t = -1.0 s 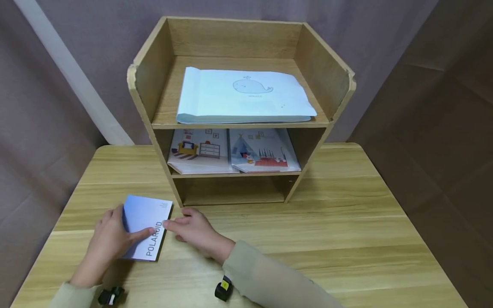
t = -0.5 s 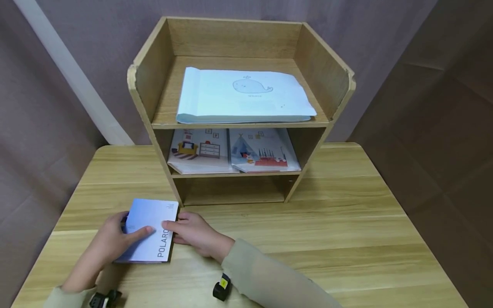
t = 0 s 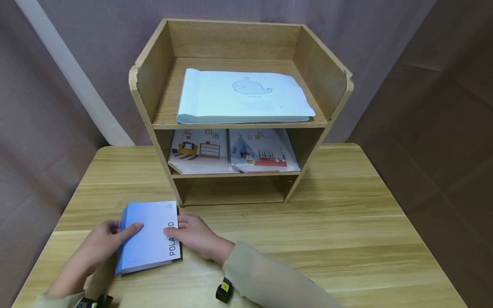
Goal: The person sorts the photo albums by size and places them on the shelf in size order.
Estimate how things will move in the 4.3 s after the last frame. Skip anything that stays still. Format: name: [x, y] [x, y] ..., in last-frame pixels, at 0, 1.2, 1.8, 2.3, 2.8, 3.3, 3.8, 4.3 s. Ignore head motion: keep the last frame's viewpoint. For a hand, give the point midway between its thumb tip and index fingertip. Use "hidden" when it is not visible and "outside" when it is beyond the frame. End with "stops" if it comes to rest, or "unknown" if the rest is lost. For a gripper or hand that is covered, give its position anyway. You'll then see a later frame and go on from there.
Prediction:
small blue Polaroid photo album: [150, 236] [190, 237] [210, 222] [218, 221] [225, 206] [222, 200] [214, 196] [209, 195]
left hand: [143, 224] [187, 217] [206, 207] [213, 204] [219, 211] [213, 211] [203, 207] [197, 209]
right hand: [174, 226] [214, 215] [236, 214] [242, 214] [251, 204] [246, 198] [237, 206] [233, 205]

